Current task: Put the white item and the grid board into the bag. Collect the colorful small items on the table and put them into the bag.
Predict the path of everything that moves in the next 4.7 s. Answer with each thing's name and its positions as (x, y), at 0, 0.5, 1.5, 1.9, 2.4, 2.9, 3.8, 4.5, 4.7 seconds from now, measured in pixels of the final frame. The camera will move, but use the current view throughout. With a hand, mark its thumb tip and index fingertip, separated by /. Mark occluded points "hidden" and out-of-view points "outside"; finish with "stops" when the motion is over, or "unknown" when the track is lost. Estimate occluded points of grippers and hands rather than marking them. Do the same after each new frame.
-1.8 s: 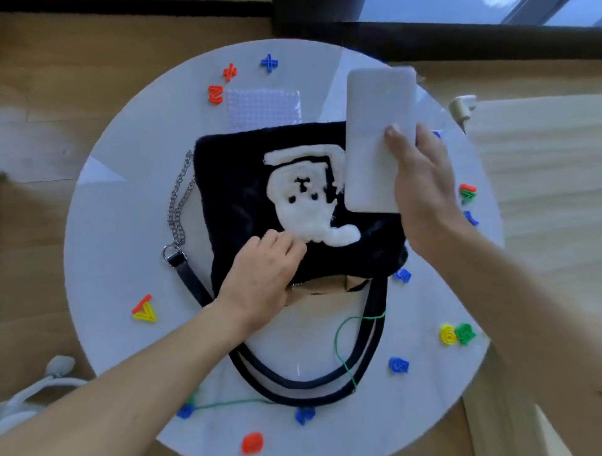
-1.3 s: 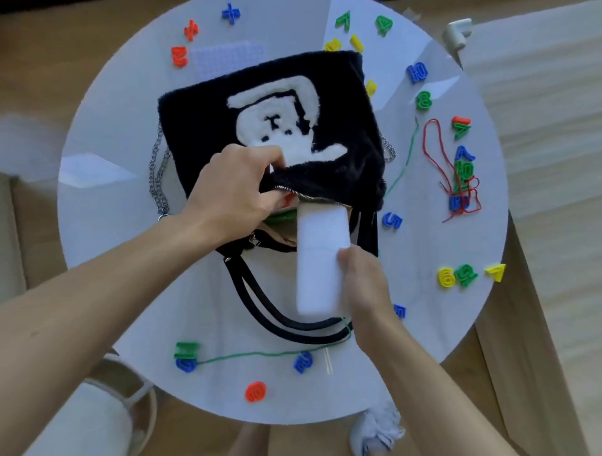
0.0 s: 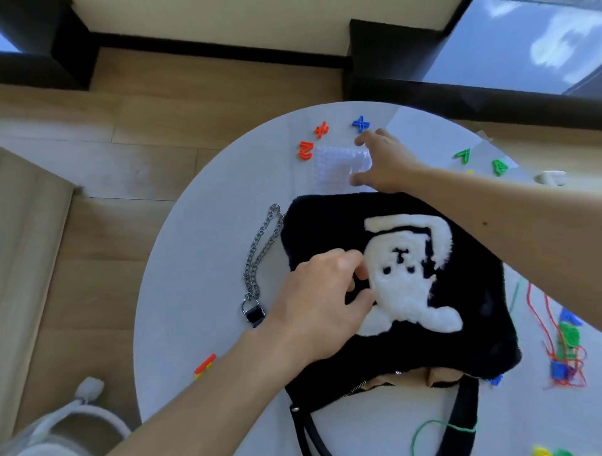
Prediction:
black plush bag: (400, 287) (400, 287) (407, 276) (406, 273) (401, 269) (393, 283) stops
translucent grid board: (340, 168) (355, 171) outside hidden hidden hidden hidden hidden hidden
yellow angle piece with orange bar: (204, 366) (204, 366) (204, 366) (204, 366) (204, 366) (211, 370) outside outside outside
left hand: (376, 283)/(370, 274) (349, 292)/(349, 284) (401, 350)/(397, 357) (403, 381)/(412, 387) (379, 410)/(369, 404) (209, 396)/(208, 359) (252, 443)/(287, 454) (175, 451)/outside outside
right hand: (348, 180)/(355, 142) (358, 188)/(363, 147) outside (422, 346)/(423, 328) (413, 381)/(423, 412) outside outside outside outside

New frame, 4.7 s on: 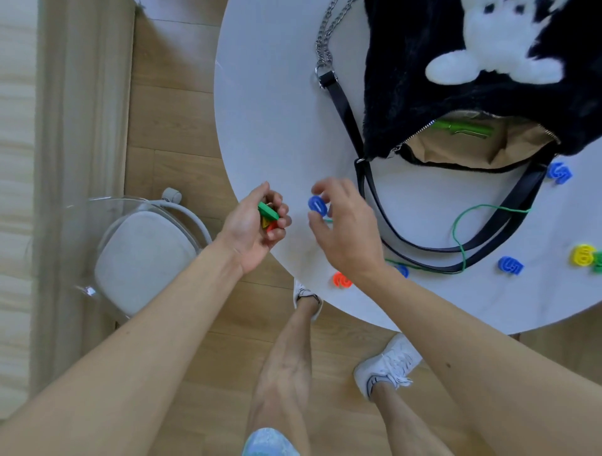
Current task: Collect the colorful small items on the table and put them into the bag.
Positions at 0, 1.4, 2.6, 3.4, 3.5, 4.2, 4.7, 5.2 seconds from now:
green string: (454, 231) (454, 231) (443, 209) (506, 161) (543, 150) outside (507, 171) (454, 156)
green equals sign piece: (268, 212) (329, 263) hidden hidden hidden hidden hidden hidden
orange number 0: (341, 280) (341, 280) (549, 288) outside outside hidden hidden hidden
blue number 2: (402, 270) (396, 278) (507, 285) outside outside outside (563, 201) (516, 171)
left hand: (269, 185)/(279, 204) (338, 255)/(345, 274) (515, 241)/(590, 273) outside outside outside outside (545, 144)/(547, 156)
right hand: (314, 210)/(314, 194) (402, 277)/(391, 265) (514, 287)/(516, 278) outside outside outside outside outside/(601, 158)

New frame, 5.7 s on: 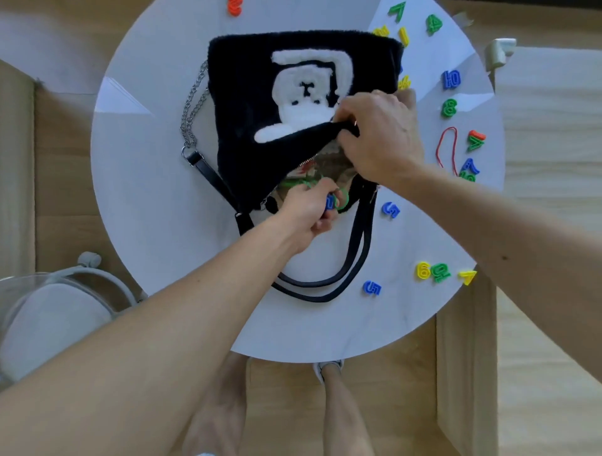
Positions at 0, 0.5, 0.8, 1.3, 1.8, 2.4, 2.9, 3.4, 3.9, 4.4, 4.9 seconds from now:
black plush bag: (296, 113) (296, 108) (299, 112) (305, 125) stops
blue number 5: (372, 288) (372, 288) (372, 288) hidden hidden hidden hidden (396, 252) (391, 250) (387, 248) (440, 224)
blue number 5: (390, 210) (390, 210) (390, 210) (390, 210) (390, 210) hidden hidden (412, 214) (389, 226) (363, 241) hidden
yellow number 6: (423, 271) (423, 271) (423, 271) (423, 271) (423, 271) (423, 271) (418, 272) (434, 249) (409, 249) (364, 252) (439, 233)
green number 5: (440, 273) (440, 273) (440, 273) (440, 273) (440, 273) (440, 273) (435, 266) (454, 262) (415, 254) (369, 244) hidden
yellow number 7: (468, 277) (468, 277) (468, 277) (468, 277) (459, 279) (434, 273) (441, 264) (448, 254) (412, 250) (367, 247) hidden
left hand: (332, 190)/(333, 196) (326, 131)/(349, 121) (326, 183)/(342, 157) (378, 310)/(387, 292) (357, 289)/(375, 287) (404, 203)/(406, 203) (393, 210)/(411, 210) (417, 219)/(422, 215) (407, 213)/(424, 236) (364, 218)/(380, 238) (426, 197)/(446, 211)
right hand: (350, 126)/(340, 123) (352, 102)/(347, 97) (361, 133)/(351, 128) (471, 240)/(486, 224) (459, 283)/(462, 276) (431, 277)/(433, 256) (429, 282)/(422, 265) (440, 253)/(441, 242) (429, 261)/(409, 240) (377, 256)/(384, 237) (441, 229)/(443, 222)

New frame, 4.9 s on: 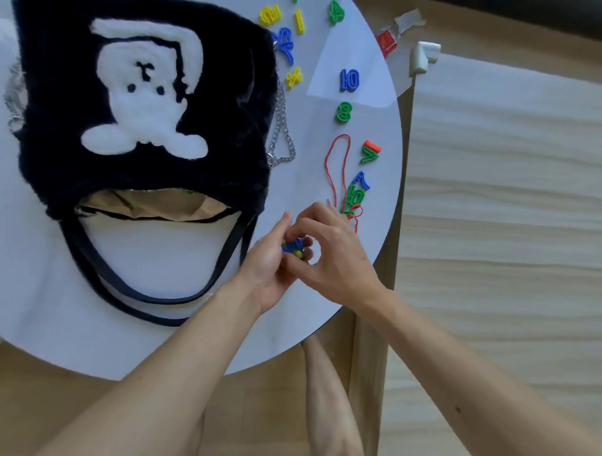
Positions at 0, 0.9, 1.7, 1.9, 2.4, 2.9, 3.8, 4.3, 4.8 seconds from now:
black plush bag: (146, 108) (146, 108) (146, 108) (146, 108) (146, 108) (99, 105) (151, 107) stops
blue number 5: (293, 245) (305, 242) hidden hidden hidden hidden hidden hidden hidden
red string with blue and green pieces: (351, 196) (335, 208) (311, 230) (289, 232) (158, 258) (174, 148) hidden hidden hidden
small blue plastic numeral: hidden hidden hidden hidden hidden (312, 222) (312, 222) (326, 197) (341, 170)
green angle piece: hidden hidden hidden hidden (333, 239) (333, 239) (333, 239) (345, 231) (344, 180)
left hand: (286, 213)/(314, 229) (301, 218)/(312, 237) (303, 200)/(328, 208) (288, 203)/(303, 209) (148, 223)/(154, 240) (143, 137)/(149, 134) (187, 196)/(185, 182) (316, 232)/(324, 222) (331, 149)/(355, 163)
right hand: (286, 252)/(291, 245) (337, 212)/(337, 198) (321, 237)/(298, 214) (294, 235)/(282, 221) (162, 200)/(135, 147) (107, 99)/(89, 79) (322, 202)/(330, 181) (343, 232)/(342, 225) (356, 166)/(354, 143)

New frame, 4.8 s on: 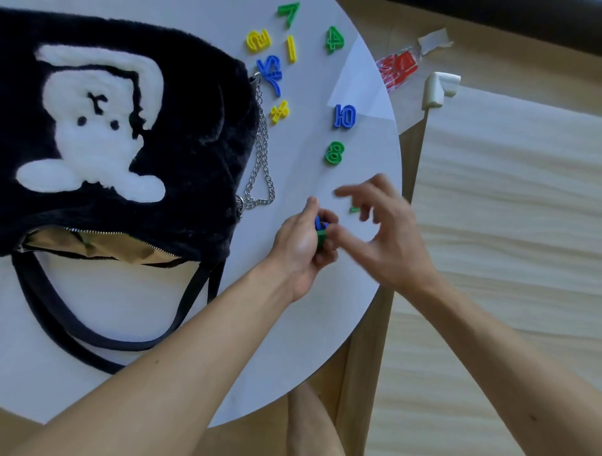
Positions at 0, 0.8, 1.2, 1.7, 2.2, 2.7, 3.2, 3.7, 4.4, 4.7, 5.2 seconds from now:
black plush bag: (113, 141) (113, 141) (113, 141) (113, 141) (113, 141) (86, 127) (107, 125) (157, 173) stops
green angle piece with orange bar: (356, 209) (311, 203) (296, 205) (298, 212) hidden hidden hidden hidden hidden hidden hidden
small blue plastic numeral: (320, 224) (306, 186) (296, 194) (298, 196) hidden hidden hidden hidden hidden hidden hidden
green number 8: (334, 152) (334, 152) (334, 152) (323, 146) (165, 299) (109, 243) hidden hidden hidden hidden hidden
blue number 10: (344, 117) (344, 117) (346, 113) (318, 129) (155, 271) (103, 221) hidden hidden hidden hidden hidden
green number 4: (334, 39) (334, 39) (334, 39) (334, 39) (334, 39) (334, 39) (334, 39) (334, 39) (328, 45) (308, 30) (290, 43)
green number 7: (289, 13) (289, 13) (289, 13) (289, 13) (289, 13) (289, 13) (289, 13) (289, 13) (289, 13) (288, 12) (286, 37)
left hand: (311, 198)/(335, 219) (297, 164)/(327, 177) (284, 173)/(303, 188) (279, 166)/(315, 184) (151, 236)/(172, 252) (78, 215)/(97, 201) (27, 184)/(39, 150) (108, 206)/(119, 210) (276, 113)/(285, 86) (279, 72)/(295, 52) (272, 56)/(254, 28)
right hand: (334, 225)/(335, 197) (312, 209)/(310, 199) (321, 170)/(324, 107) (305, 153)/(304, 122) (112, 285)/(106, 234) (47, 156)/(10, 117) (58, 197)/(28, 171) (206, 148)/(193, 128) (334, 45)/outside (288, 46)/outside (280, 62)/(285, 32)

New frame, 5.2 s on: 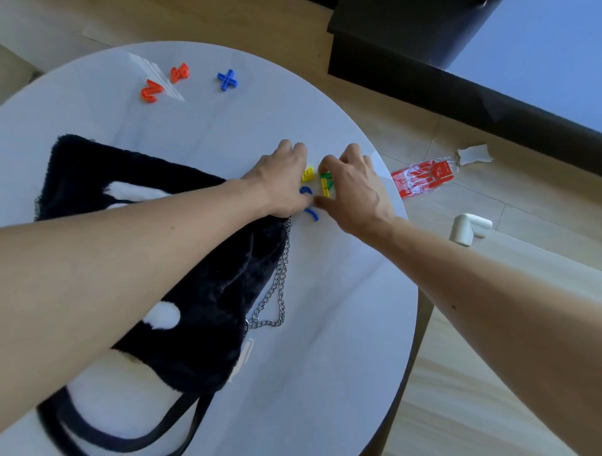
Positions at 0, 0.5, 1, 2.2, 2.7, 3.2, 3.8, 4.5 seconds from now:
green number 4: (328, 181) (330, 187) (335, 156) (188, 155) (101, 193) (95, 168) (62, 180) (24, 193)
green number 7: (325, 176) (325, 181) hidden hidden (96, 202) (89, 146) (55, 159) (16, 172)
yellow number 1: (325, 188) (328, 196) (333, 180) (178, 181) (92, 216) (101, 184) (83, 165) (36, 216)
yellow number 2: (308, 174) (312, 164) (317, 152) (204, 118) (102, 163) (98, 142) hidden hidden
yellow division sign: hidden hidden (294, 171) (192, 136) (111, 173) (101, 153) hidden hidden
blue number 9: (306, 191) (315, 189) (319, 164) (202, 150) (123, 188) (118, 164) hidden hidden
blue number 7: (311, 213) (311, 213) (311, 213) (306, 203) hidden hidden (42, 128) (16, 165)
blue plus sign: (227, 80) (227, 80) (227, 80) (227, 80) (220, 79) (237, 84) (35, 130) (15, 186)
left hand: (309, 194)/(298, 167) (303, 182)/(309, 166) (318, 172)/(321, 158) (192, 103)/(187, 122) (96, 142)/(97, 146) (93, 131)/(85, 128) (78, 107)/(30, 108) (19, 147)/(9, 157)
right hand: (315, 198)/(325, 173) (313, 206)/(325, 177) (321, 165)/(330, 155) (310, 209)/(299, 198) (230, 83)/(217, 70) (235, 91)/(237, 77) (45, 140)/(34, 135) (152, 106)/(155, 87)

